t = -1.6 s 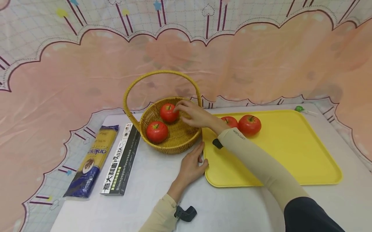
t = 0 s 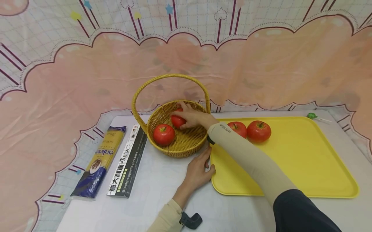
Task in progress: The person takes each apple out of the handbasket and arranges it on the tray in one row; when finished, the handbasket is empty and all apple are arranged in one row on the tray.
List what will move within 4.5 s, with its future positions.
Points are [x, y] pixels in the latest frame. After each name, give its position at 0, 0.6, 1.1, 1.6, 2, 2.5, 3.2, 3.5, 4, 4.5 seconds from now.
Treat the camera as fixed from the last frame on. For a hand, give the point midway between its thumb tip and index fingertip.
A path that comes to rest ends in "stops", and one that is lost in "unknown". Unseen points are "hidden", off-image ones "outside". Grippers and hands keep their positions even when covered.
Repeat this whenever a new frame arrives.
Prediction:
red apple: [180, 118] [183, 122] [184, 123] [186, 124] [187, 125] [192, 126] [198, 124] [202, 121] [213, 120] [224, 121]
right hand: [171, 122] [174, 123] [176, 123] [176, 124] [178, 125] [181, 126] [188, 124] [191, 122] [202, 120] [213, 121]

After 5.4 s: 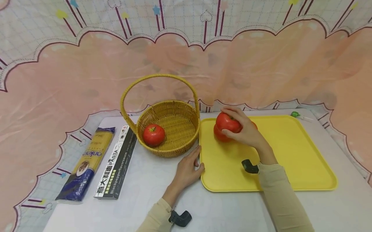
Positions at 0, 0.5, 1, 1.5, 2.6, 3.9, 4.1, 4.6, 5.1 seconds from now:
red apple: [228, 122] [234, 120] [242, 119] [252, 116] [265, 118] [267, 125] stops
right hand: [217, 121] [224, 119] [231, 117] [241, 114] [254, 114] [258, 120] [257, 122] [255, 123] [256, 119]

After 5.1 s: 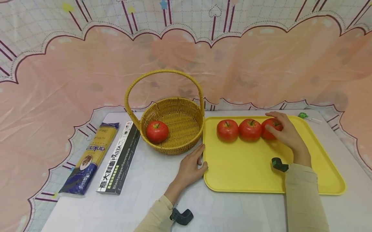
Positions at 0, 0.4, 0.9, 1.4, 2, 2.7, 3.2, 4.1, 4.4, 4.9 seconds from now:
right hand: [262, 120] [255, 116] [234, 119] [209, 123] [184, 128] [167, 133] [156, 134] [150, 134] stops

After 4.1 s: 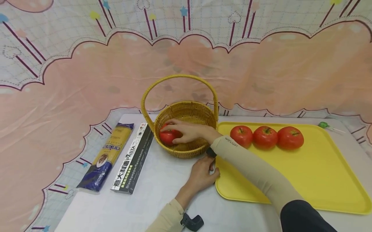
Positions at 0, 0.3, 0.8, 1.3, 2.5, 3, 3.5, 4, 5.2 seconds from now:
red apple: [170, 135] [169, 135] [169, 136] [174, 132] [198, 131] [205, 130] [211, 129] [226, 131] [255, 122]
left hand: [213, 164] [213, 163] [213, 164] [213, 164] [214, 159] [214, 159] [214, 159] [215, 161] [238, 197]
right hand: [163, 137] [161, 137] [161, 137] [165, 133] [189, 131] [197, 131] [205, 129] [220, 130] [250, 120]

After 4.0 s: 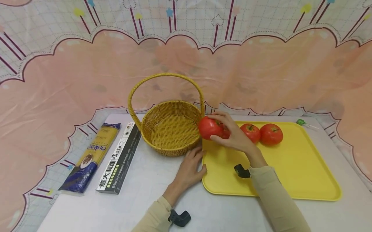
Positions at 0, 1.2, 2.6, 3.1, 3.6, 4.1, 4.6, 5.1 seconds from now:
red apple: [211, 128] [239, 120] [260, 117] [270, 117] [278, 118] [285, 120] [291, 121] [294, 126]
left hand: [202, 158] [223, 192] stops
right hand: [206, 128] [234, 117] [252, 113] [262, 113] [270, 113] [277, 113] [284, 115] [287, 118]

